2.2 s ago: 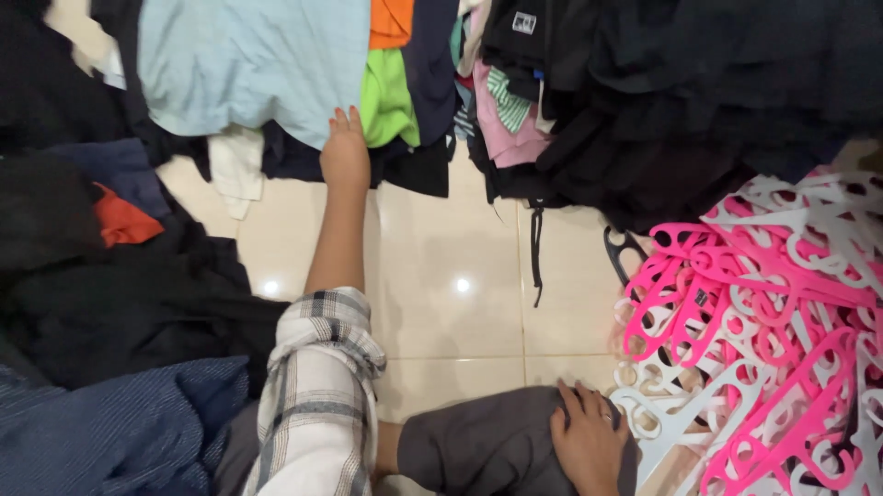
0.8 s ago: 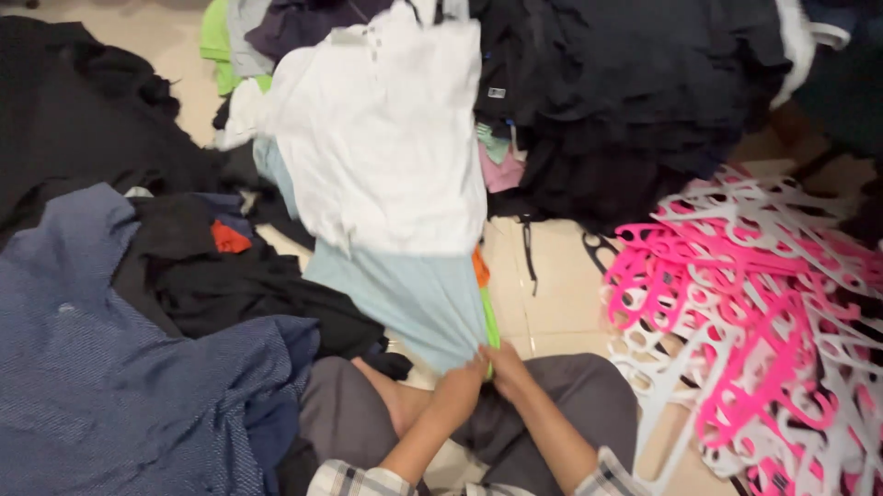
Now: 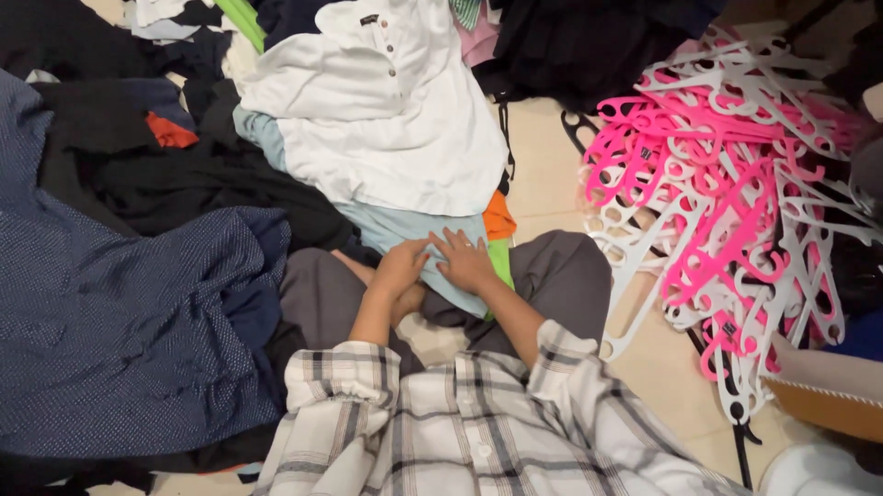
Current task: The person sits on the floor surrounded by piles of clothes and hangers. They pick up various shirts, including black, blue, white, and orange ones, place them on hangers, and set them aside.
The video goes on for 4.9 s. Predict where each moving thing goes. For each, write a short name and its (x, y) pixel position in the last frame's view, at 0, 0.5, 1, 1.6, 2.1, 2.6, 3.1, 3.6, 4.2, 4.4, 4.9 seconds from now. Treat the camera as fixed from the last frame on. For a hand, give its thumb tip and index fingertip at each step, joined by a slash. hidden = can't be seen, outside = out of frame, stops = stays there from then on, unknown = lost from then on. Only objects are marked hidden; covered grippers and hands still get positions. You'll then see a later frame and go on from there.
white polo shirt: (393, 110) (393, 110) (393, 110) (393, 110) (393, 110) (383, 139) (386, 142) (479, 221) (596, 330) (558, 321) (541, 306)
light blue polo shirt: (414, 234) (434, 233) (376, 150) stops
lime green shirt: (499, 262) (499, 262) (486, 300) (417, 160) (368, 60) stops
left hand: (426, 254)/(430, 239) (425, 255)/(430, 239) (410, 268)/(420, 249) (411, 234)/(424, 220) (438, 202)/(443, 192) (433, 195)/(436, 183) (412, 188)/(380, 160) (474, 252)/(466, 231) (512, 346)/(518, 296) (527, 300)/(544, 277) (552, 321)/(571, 296)
right hand: (440, 265)/(430, 236) (450, 264)/(449, 244) (456, 287)/(468, 285) (446, 270)/(455, 280) (464, 180)/(460, 170) (419, 43)/outside (495, 177)/(489, 154) (602, 277)/(599, 254) (807, 417)/(852, 399) (717, 402)/(726, 380) (591, 316)/(607, 287)

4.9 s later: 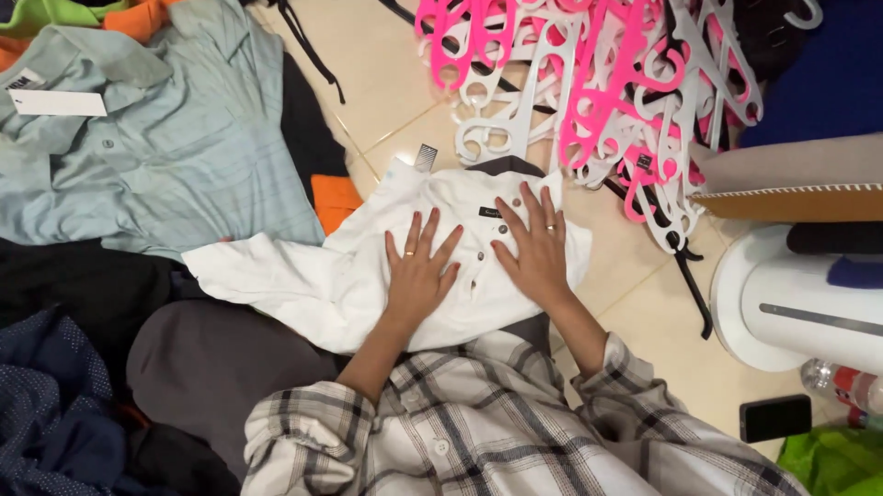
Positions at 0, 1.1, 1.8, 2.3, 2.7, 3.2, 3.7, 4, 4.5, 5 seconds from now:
white polo shirt: (435, 262) (446, 276) (440, 285) (445, 295) (451, 294) (457, 295) (452, 276) (451, 266) (448, 269) (414, 274)
white plastic hanger: hidden (563, 98) (610, 194) (597, 197) (487, 201) (493, 198) (470, 202) (430, 218) (428, 221) (438, 209)
left hand: (457, 263)/(464, 228) (438, 235)/(441, 212) (428, 208)/(427, 207) (426, 211)/(428, 205) (462, 200)/(465, 194) (464, 208)/(453, 202) (444, 217)/(455, 205) (411, 226)/(425, 221) (405, 226)/(419, 221) (436, 258)/(427, 190)
right hand: (493, 241)/(494, 201) (529, 137)/(547, 106) (618, 200)/(622, 186) (616, 191)/(638, 192) (505, 204)/(520, 197) (564, 208)/(576, 225) (562, 210)/(561, 210) (582, 202)/(583, 187) (573, 222)/(578, 187) (523, 213)/(509, 208)

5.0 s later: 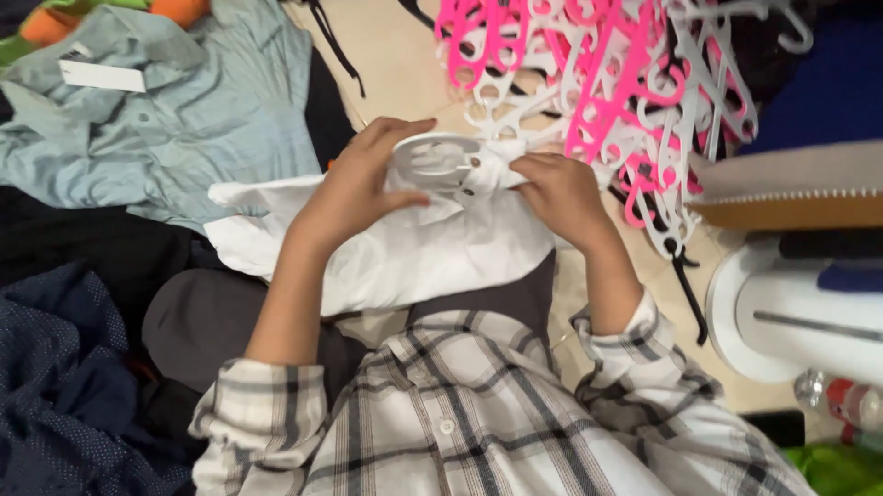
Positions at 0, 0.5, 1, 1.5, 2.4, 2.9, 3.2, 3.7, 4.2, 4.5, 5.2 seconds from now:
white polo shirt: (414, 234) (342, 181) outside outside outside (67, 341) stops
light blue polo shirt: (172, 117) (172, 117) (172, 117) (172, 117) (172, 117) (172, 117) (172, 117) (200, 133) (234, 144) (357, 169) (382, 219)
white plastic hanger: (441, 163) (224, 110) outside outside outside hidden hidden hidden hidden hidden hidden
left hand: (435, 203)/(432, 135) (177, 226)/(180, 210) outside outside outside (152, 171)/(83, 149) (166, 169)/(101, 147) (150, 169)/(84, 151) (231, 157)/(208, 137) (332, 163)/(327, 153) (464, 230)/(468, 196)
right hand: (522, 182)/(509, 176) (354, 140)/(333, 74) (208, 343)/(128, 336) (120, 372)/(43, 397) (115, 486)/(66, 480) (252, 220)/(216, 210) (234, 130)/(212, 104) (160, 66)/(142, 22) (333, 176)/(323, 130) (527, 202)/(549, 166) (509, 233)/(512, 196)

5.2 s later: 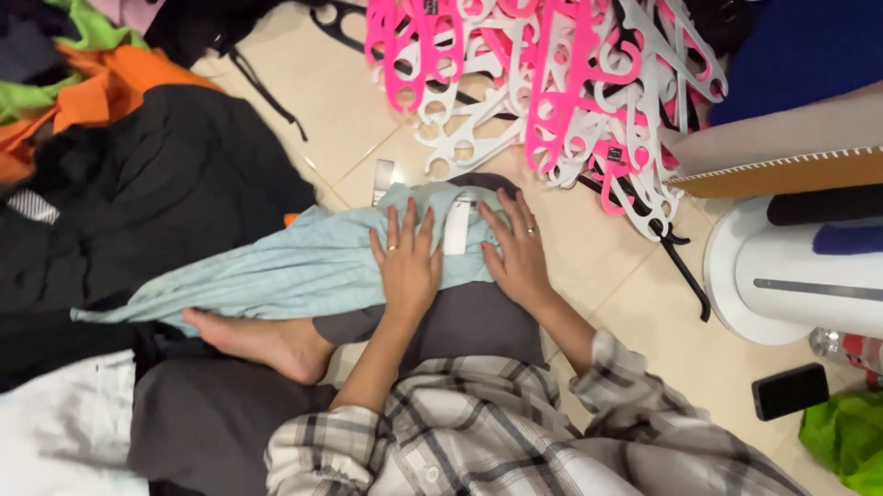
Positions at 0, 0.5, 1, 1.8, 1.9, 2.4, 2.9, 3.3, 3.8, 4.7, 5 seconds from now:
light blue polo shirt: (352, 255) (367, 254) (367, 254) (370, 266) (368, 268) (350, 258) (310, 242) (240, 269) (231, 274) (239, 279) (191, 256)
pink plastic hanger: (556, 96) (556, 96) (558, 96) (607, 217) (599, 225) (432, 197) (317, 127) (215, 154) (210, 189) (268, 176) (182, 131)
left hand: (439, 245)/(434, 211) (433, 248)/(426, 215) (442, 236)/(418, 197) (378, 203)/(381, 180) (378, 200)/(377, 177) (386, 184)/(374, 151) (265, 190)/(245, 150) (143, 239)/(141, 184) (93, 281)/(129, 242) (204, 330)/(94, 239) (70, 348)/(65, 331)
right hand: (484, 240)/(478, 203) (563, 120)/(589, 89) (563, 124)/(580, 107) (687, 231)/(659, 202) (680, 241)/(648, 213) (495, 216)/(470, 194) (388, 170)/(414, 141) (313, 173)/(313, 143) (352, 106)/(340, 88) (350, 126)/(338, 129) (252, 79)/(196, 16)

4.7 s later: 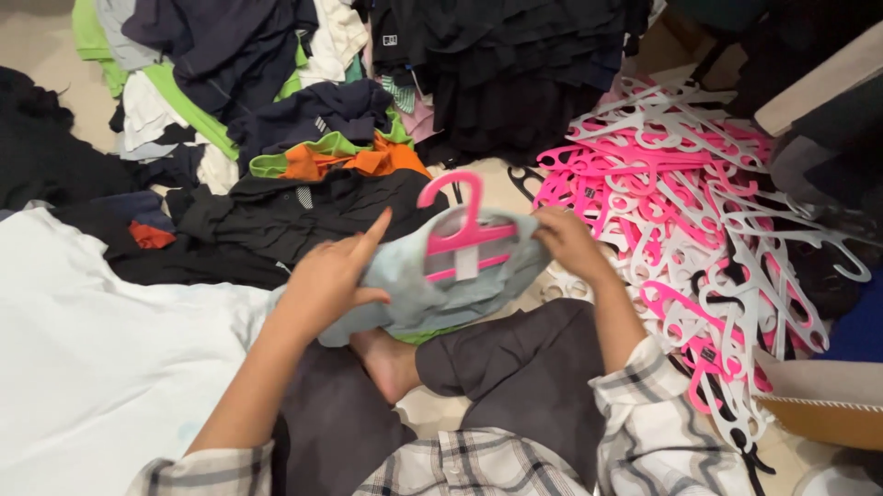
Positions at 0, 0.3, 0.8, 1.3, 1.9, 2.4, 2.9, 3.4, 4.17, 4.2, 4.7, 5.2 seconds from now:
light blue polo shirt: (428, 282) (425, 250) (243, 281) (133, 346) (25, 424) (4, 416) outside (60, 439) (34, 419) stops
black polo shirt: (297, 214) (297, 214) (297, 214) (297, 214) (297, 214) (297, 214) (297, 214) (297, 214) (297, 214) (297, 214) (297, 214) (288, 236)
pink plastic hanger: (466, 237) (444, 190) (188, 200) (29, 274) outside outside outside outside outside outside hidden hidden
left hand: (391, 301)/(388, 215) (322, 267)/(330, 256) (114, 356)/(107, 339) outside outside outside outside outside (185, 370)/(147, 348) (198, 356)/(163, 333) (332, 271)/(309, 240) (324, 273)/(299, 246)
right hand: (534, 232)/(526, 230) (504, 180)/(504, 141) (329, 358)/(311, 294) (286, 302)/(230, 285) (157, 454)/(90, 427) (216, 409)/(193, 397) (135, 494)/(132, 494) (163, 446)/(128, 431) (283, 396)/(257, 379) (296, 388)/(272, 371) (376, 256)/(361, 229) (313, 193)/(305, 175)

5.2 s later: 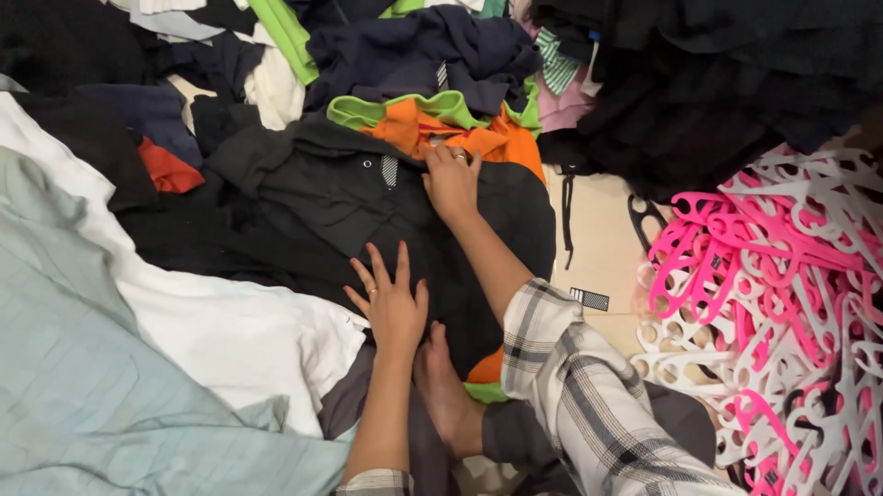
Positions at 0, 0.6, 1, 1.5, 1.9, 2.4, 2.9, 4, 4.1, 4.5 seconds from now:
black polo shirt: (386, 220) (474, 295) (576, 393) outside outside outside outside outside outside outside
left hand: (422, 284)/(403, 245) (449, 296)/(446, 249) (541, 340)/(574, 312) outside outside/(719, 474) outside outside (762, 495)/(798, 473) (725, 446)/(758, 416) (645, 388)/(647, 383)
right hand: (426, 174)/(423, 150) (538, 336)/(520, 332) (732, 437)/(718, 428) outside outside outside (812, 490)/(863, 483) outside outside outside

